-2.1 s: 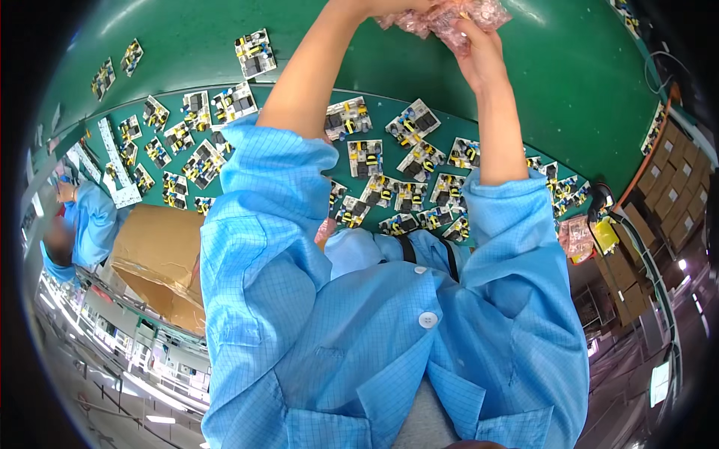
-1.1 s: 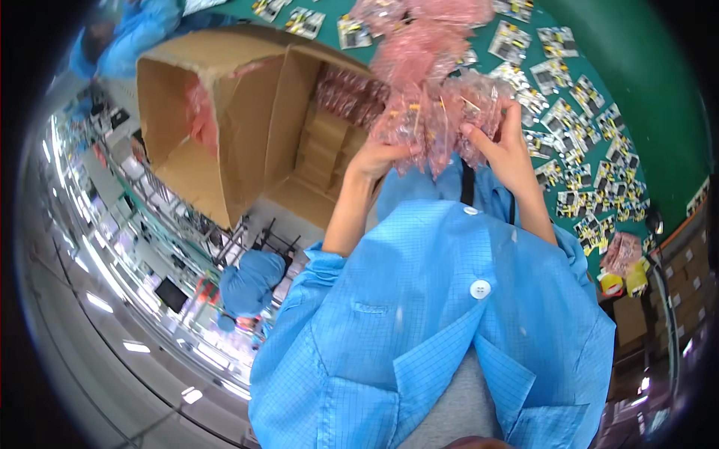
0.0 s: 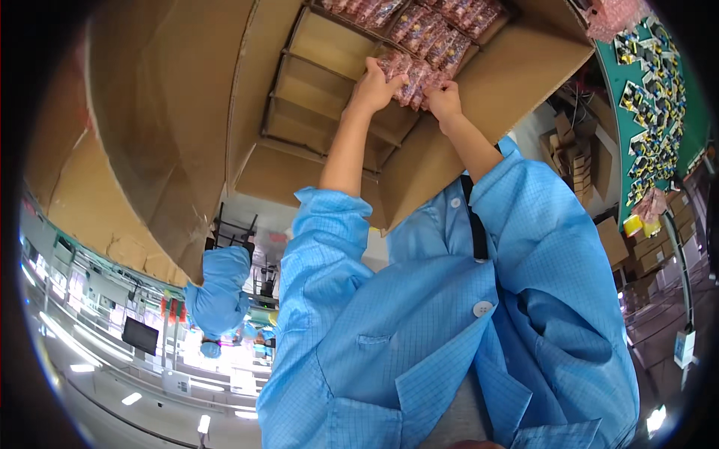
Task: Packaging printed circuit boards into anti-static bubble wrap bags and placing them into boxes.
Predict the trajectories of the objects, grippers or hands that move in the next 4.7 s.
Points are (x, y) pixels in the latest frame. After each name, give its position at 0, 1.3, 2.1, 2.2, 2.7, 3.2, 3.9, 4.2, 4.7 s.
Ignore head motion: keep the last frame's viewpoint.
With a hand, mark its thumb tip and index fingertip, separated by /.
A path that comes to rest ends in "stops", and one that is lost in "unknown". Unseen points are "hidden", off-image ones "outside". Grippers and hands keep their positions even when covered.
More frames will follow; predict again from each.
bunch of circuit boards in pink bubble bags: (411, 79) (383, 74) hidden hidden hidden hidden hidden hidden hidden
long circuit board strip: (694, 149) (694, 149) (692, 152) (692, 154) (688, 151) (687, 208) (649, 193) (649, 224) (638, 220)
left hand: (407, 78)/(371, 57) (403, 101)/(396, 94) unknown
right hand: (423, 87)/(438, 82) (654, 206)/(650, 198) (678, 155)/(676, 164) (675, 155)/(675, 166) (671, 151)/(671, 160) (666, 212)/(665, 209) (622, 191)/(624, 193) (622, 218)/(625, 224) (612, 228)/(619, 230)

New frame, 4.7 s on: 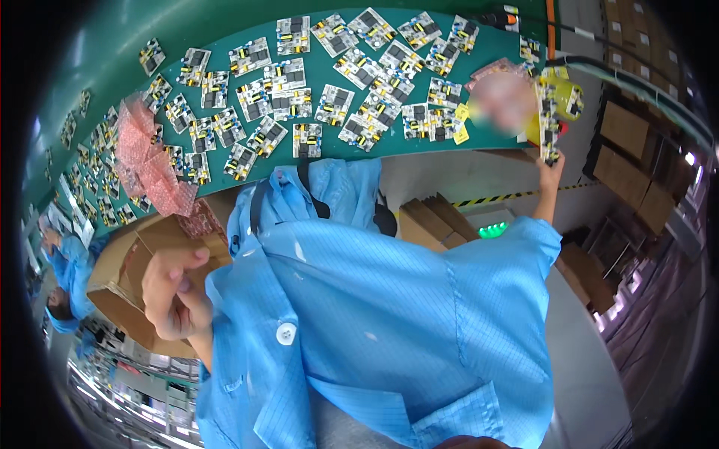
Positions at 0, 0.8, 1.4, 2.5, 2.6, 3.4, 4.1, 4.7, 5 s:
long circuit board strip: (548, 121) (548, 119) (544, 122) (495, 86) (497, 84) (472, 93) (473, 97) hidden hidden
left hand: (181, 276)/(170, 261) (193, 221)/(192, 199) (205, 214)/(205, 197) (224, 225)/(226, 211) (226, 225)/(229, 211) (224, 202)/(230, 187) (219, 192)/(224, 179) (183, 178)/(176, 162) (148, 155)/(130, 145)
right hand: (538, 158)/(555, 149) (542, 145)/(561, 129) (538, 144)/(556, 133) (491, 109)/(515, 98) (492, 105)/(515, 95) (474, 113)/(499, 110) (479, 99)/(483, 102) (287, 23)/(302, 8) (199, 34)/(211, 7)

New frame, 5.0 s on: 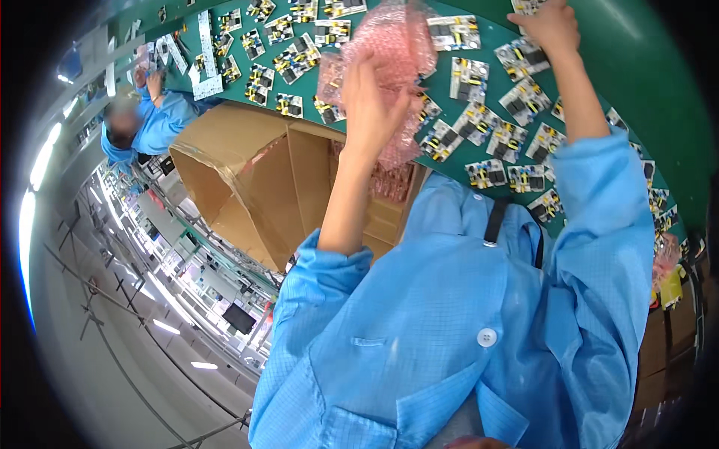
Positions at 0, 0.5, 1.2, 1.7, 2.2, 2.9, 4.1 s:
pink bubble wrap bag: (388, 51) outside outside outside outside outside (559, 150)
small circuit board: (530, 7) (568, 29) (586, 28) (588, 30) (569, 23) (566, 24) (582, 155)
left hand: (402, 89)/(384, 59) (383, 23)/(386, 19) outside outside outside (544, 1)/outside (568, 129)/(568, 121)
right hand: (527, 15)/(556, 4) (560, 21)/(581, 12) (600, 40)/(602, 40) (596, 52)/(596, 45) (575, 43)/(583, 35) (567, 45)/(580, 39) (584, 185)/(602, 168)

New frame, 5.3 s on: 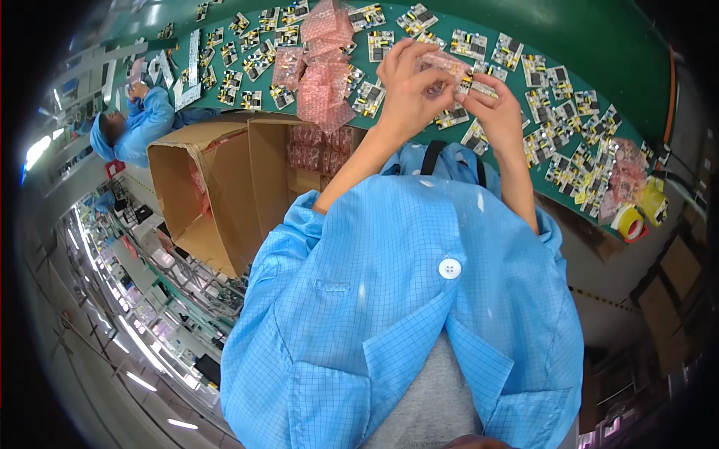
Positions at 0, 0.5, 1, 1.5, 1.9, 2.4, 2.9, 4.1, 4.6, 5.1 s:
pink bubble wrap bag: (440, 70) (454, 81) (437, 100) (399, 77) (417, 66) (431, 55) (459, 7) outside stops
small circuit board: (472, 85) (462, 85) (439, 101) (401, 80) (420, 67) (431, 55) (459, 7) outside stops
pink bubble wrap bag: hidden hidden (325, 21) (325, 21) (325, 21) (325, 21) (330, 20) outside outside outside
left hand: (448, 90)/(447, 83) (442, 81)/(420, 44) (424, 83)/(442, 80) (407, 53)/(424, 62) (419, 47)/(441, 57) (373, 46)/(352, 32) (320, 31)/(317, 29) outside outside outside
right hand: (461, 98)/(471, 78) (472, 110)/(485, 79) (460, 115)/(464, 101) (428, 92)/(438, 89) (451, 82)/(449, 73) (449, 54)/(452, 46) outside/(473, 0) (483, 11)/outside (485, 15)/(495, 10) (484, 7)/(491, 2)

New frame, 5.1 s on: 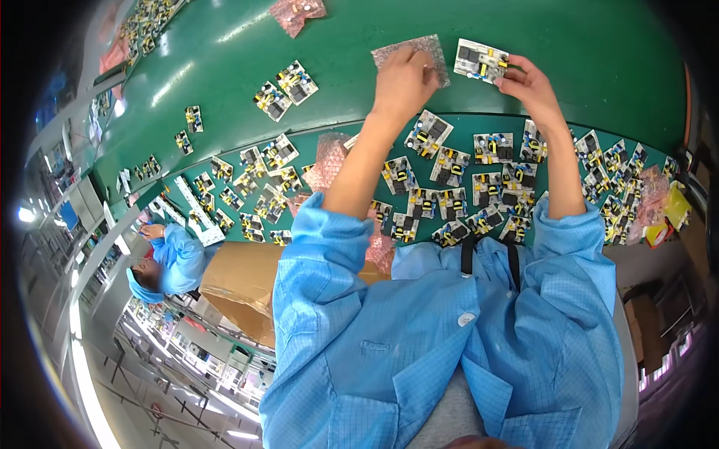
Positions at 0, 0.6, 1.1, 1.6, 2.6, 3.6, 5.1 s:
pink bubble wrap bag: (411, 61) (421, 64) (428, 133) (421, 166) (427, 16) hidden hidden
small circuit board: (481, 62) (453, 73) (448, 148) (394, 284) (394, 41) hidden hidden
pink bubble wrap bag: hidden (335, 159) (335, 159) (335, 159) (350, 156) (355, 141) (444, 74)
small circuit board: hidden hidden hidden hidden hidden (382, 118) (496, 78)
left hand: (430, 74)/(428, 62) (435, 71)/(433, 63) (437, 121)/(437, 109) (429, 190)/(429, 183) (346, 177)/(321, 163) (328, 162)/(323, 160) (459, 79)/(460, 74)
right hand: (498, 81)/(499, 59) (482, 73)/(480, 55) (478, 112)/(485, 93) (447, 173)/(458, 133) (439, 6)/(438, 3) (404, 122)/(377, 101) (511, 89)/(510, 70)

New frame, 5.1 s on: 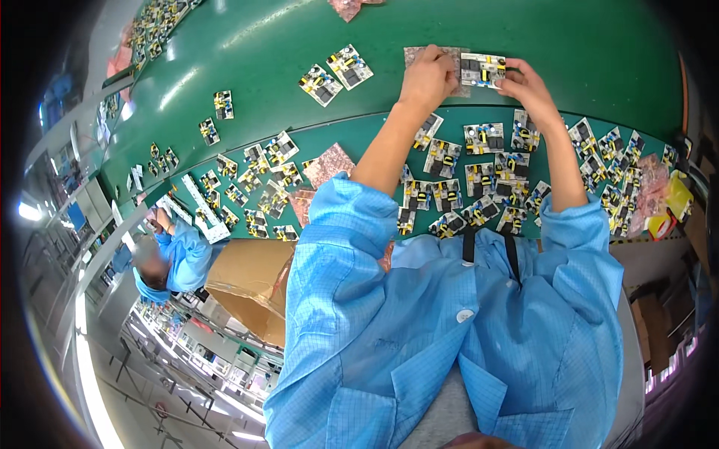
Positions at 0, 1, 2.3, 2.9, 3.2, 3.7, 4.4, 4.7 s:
pink bubble wrap bag: (436, 71) (484, 112) hidden hidden hidden hidden hidden hidden
small circuit board: (483, 71) (495, 120) hidden hidden hidden hidden hidden hidden
pink bubble wrap bag: (330, 166) (330, 166) (335, 173) (359, 94) (440, 58) (445, 56) (466, 62) (479, 68)
small circuit board: (351, 66) (351, 66) (387, 73) (498, 61) (510, 66) (503, 65) (493, 67) (499, 67)
left hand: (448, 74)/(449, 69) (486, 134)/(489, 127) (333, 146)/(326, 135) (361, 121)/(356, 120) (458, 80)/(461, 73) (465, 60)/(463, 57) (470, 70)/(467, 62) (479, 68)/(481, 61)
right hand: (499, 81)/(498, 63) (501, 130)/(506, 104) (385, 81)/(376, 40) (489, 60)/(497, 57) (523, 70)/(523, 64) (523, 83)/(518, 68) (513, 83)/(510, 71) (511, 75)/(511, 66)

